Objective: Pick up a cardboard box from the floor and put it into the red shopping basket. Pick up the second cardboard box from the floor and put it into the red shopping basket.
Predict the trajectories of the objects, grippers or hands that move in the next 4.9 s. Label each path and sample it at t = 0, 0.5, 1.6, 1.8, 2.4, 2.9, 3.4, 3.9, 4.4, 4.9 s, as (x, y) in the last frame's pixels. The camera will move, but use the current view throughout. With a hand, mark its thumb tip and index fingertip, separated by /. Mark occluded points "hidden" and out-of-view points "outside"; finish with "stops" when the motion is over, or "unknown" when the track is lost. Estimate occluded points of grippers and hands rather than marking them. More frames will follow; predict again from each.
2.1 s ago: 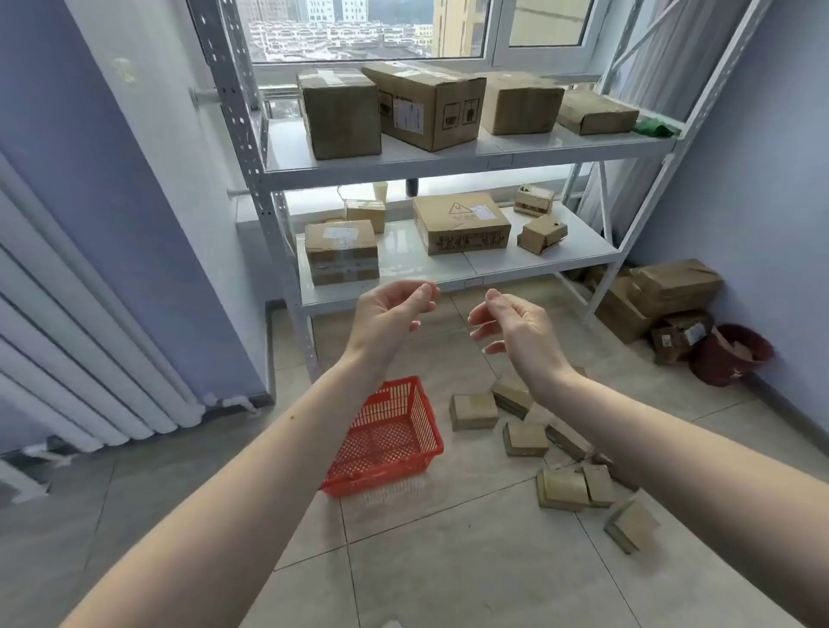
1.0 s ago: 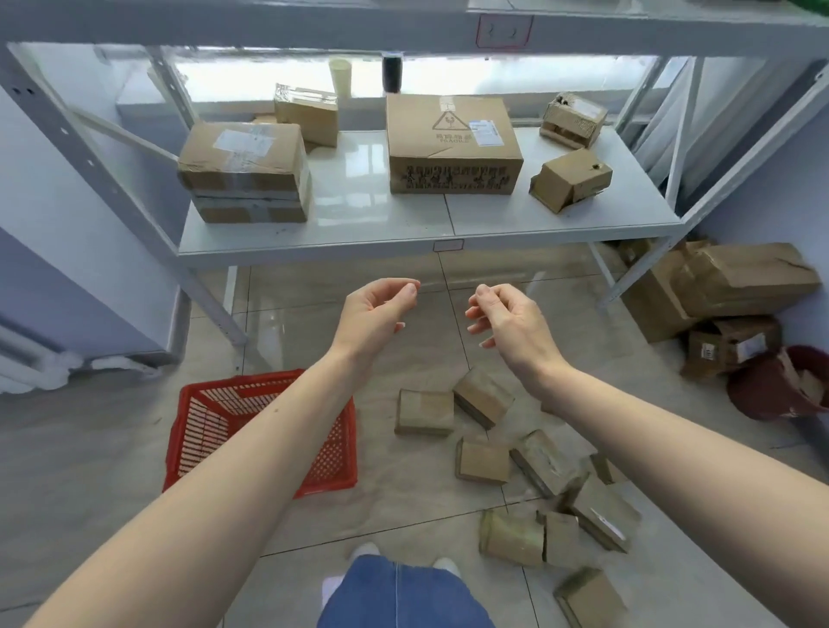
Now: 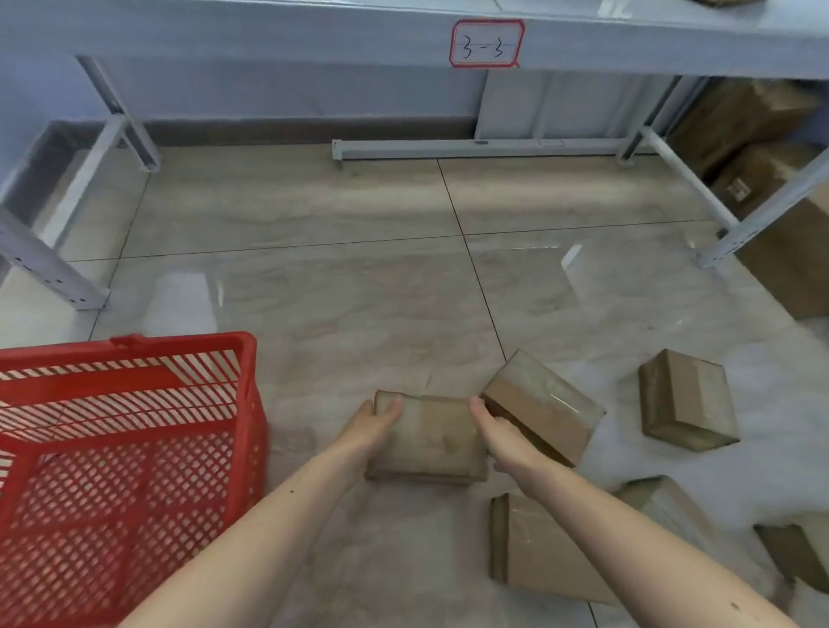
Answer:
flat brown cardboard box: (427, 438) (442, 385) hidden outside outside outside outside stops
left hand: (400, 396)/(380, 399) (407, 348)/(394, 340) unknown
right hand: (467, 389)/(485, 413) (512, 325)/(491, 371) unknown

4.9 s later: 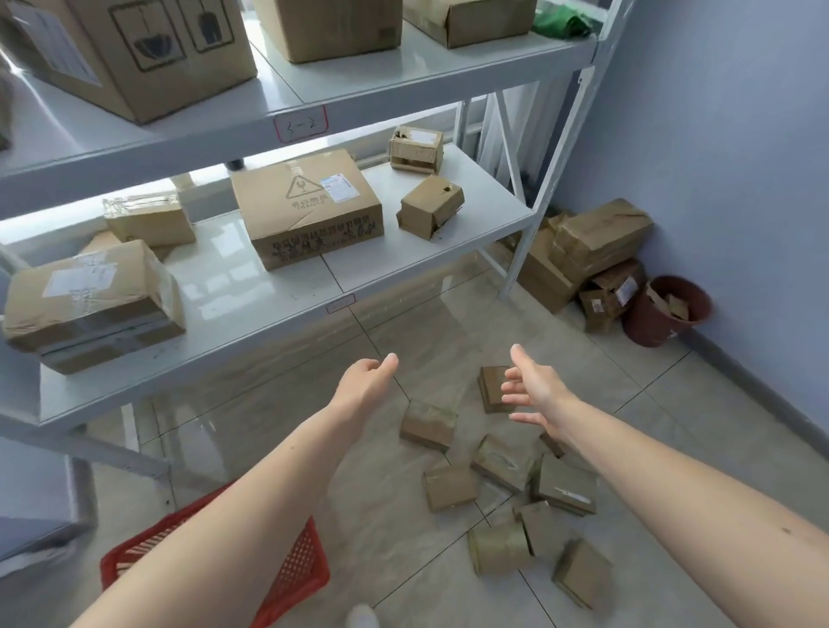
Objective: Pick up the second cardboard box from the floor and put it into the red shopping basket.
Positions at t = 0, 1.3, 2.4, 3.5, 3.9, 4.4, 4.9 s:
half-taped cardboard box: (427, 425) (427, 425) (428, 402) (340, 424) (237, 479) (218, 522) (256, 529)
left hand: (392, 354)/(386, 372) (417, 401)/(408, 404) (406, 391)/(399, 395) (293, 432)/(266, 437) (168, 497)/(147, 500) (162, 555)/(150, 547) (223, 561)/(216, 549)
right hand: (514, 345)/(501, 375) (470, 391)/(472, 403) (459, 372)/(462, 388) (378, 394)/(390, 400) (272, 446)/(281, 454) (252, 504)/(248, 497) (271, 516)/(271, 509)

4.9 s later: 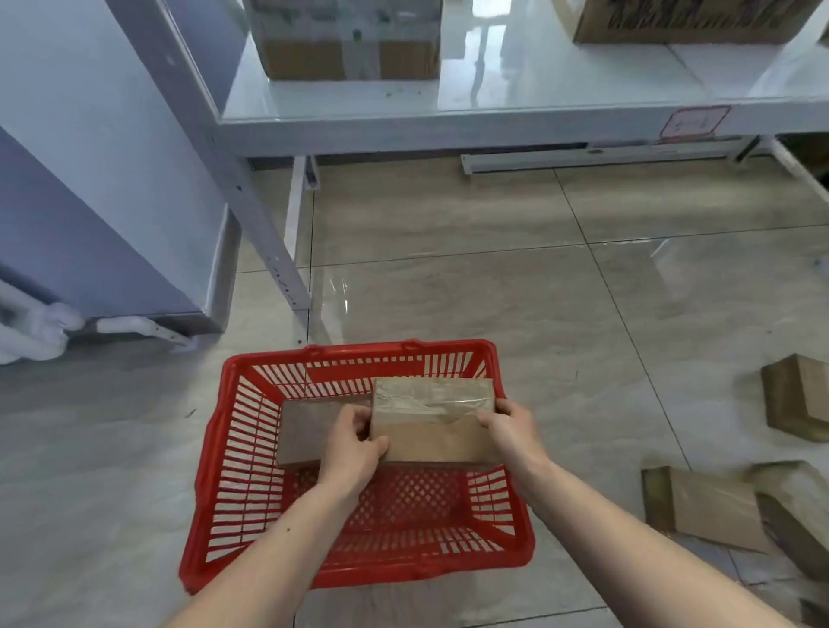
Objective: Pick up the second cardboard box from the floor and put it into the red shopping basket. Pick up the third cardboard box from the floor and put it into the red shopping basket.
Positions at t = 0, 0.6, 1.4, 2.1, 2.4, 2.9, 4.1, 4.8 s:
left hand: (383, 442)/(379, 420) (393, 447)/(385, 408) (393, 429)/(382, 413) (567, 333)/(521, 325) outside/(764, 306) outside outside outside
right hand: (479, 412)/(474, 401) (438, 408)/(459, 403) (437, 417)/(446, 416) (709, 394)/(688, 413) outside unknown

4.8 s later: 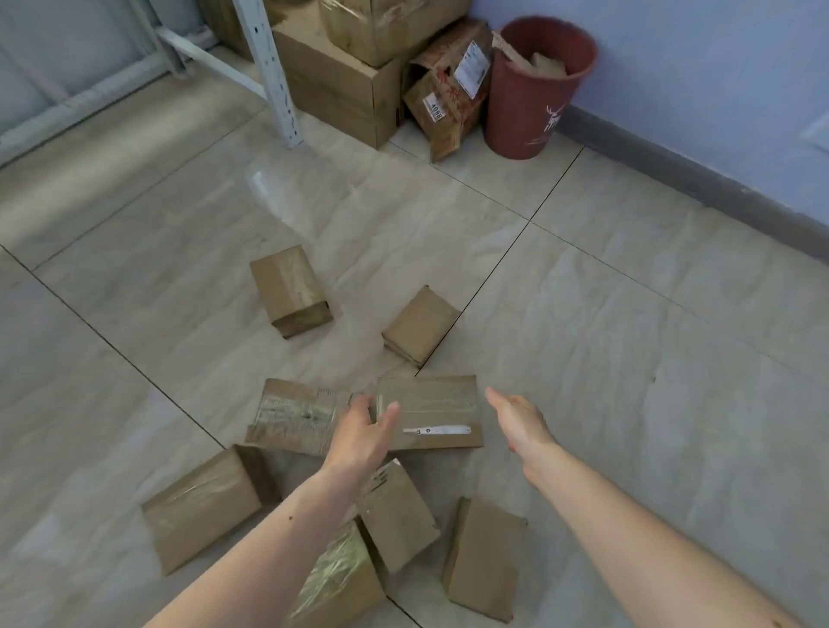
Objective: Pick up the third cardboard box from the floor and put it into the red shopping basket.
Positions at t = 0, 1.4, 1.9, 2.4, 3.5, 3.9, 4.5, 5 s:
cardboard box with white label strip: (430, 412) (365, 285) (125, 488) hidden hidden hidden outside outside
left hand: (397, 399)/(383, 401) (160, 204)/(116, 217) unknown
right hand: (488, 387)/(489, 401) (547, 195)/(561, 243) (417, 349)/(476, 402) unknown

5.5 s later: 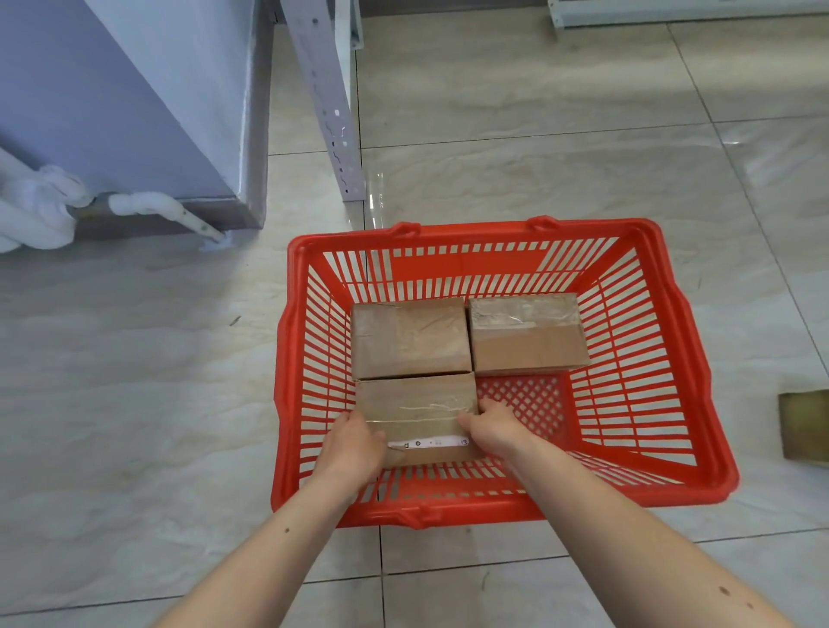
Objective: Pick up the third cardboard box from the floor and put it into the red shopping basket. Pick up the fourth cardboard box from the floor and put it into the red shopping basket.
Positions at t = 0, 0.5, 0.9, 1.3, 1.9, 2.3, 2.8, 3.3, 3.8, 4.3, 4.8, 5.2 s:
left hand: (379, 426)/(376, 410) (441, 405)/(398, 380) unknown
right hand: (460, 417)/(466, 412) (545, 414)/(550, 413) outside unknown

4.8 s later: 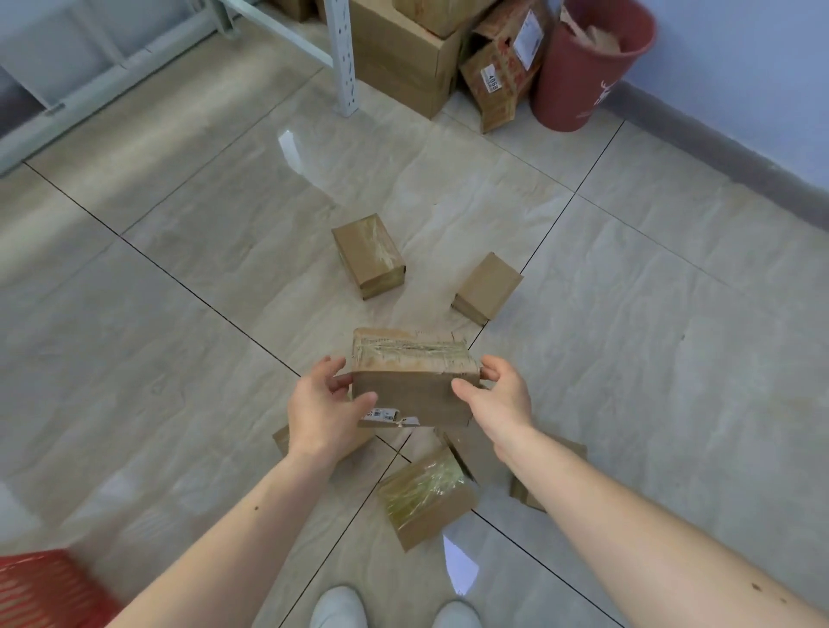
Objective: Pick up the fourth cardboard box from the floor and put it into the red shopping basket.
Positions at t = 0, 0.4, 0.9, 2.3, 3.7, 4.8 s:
cardboard box with crinkled tape and torn label: (413, 377) (418, 401) (365, 466) outside outside outside
left hand: (376, 396)/(342, 357) (350, 399)/(334, 341) (240, 516)/(213, 410) unknown
right hand: (456, 379)/(480, 354) (476, 371)/(496, 370) (435, 447)/(481, 417) outside outside outside

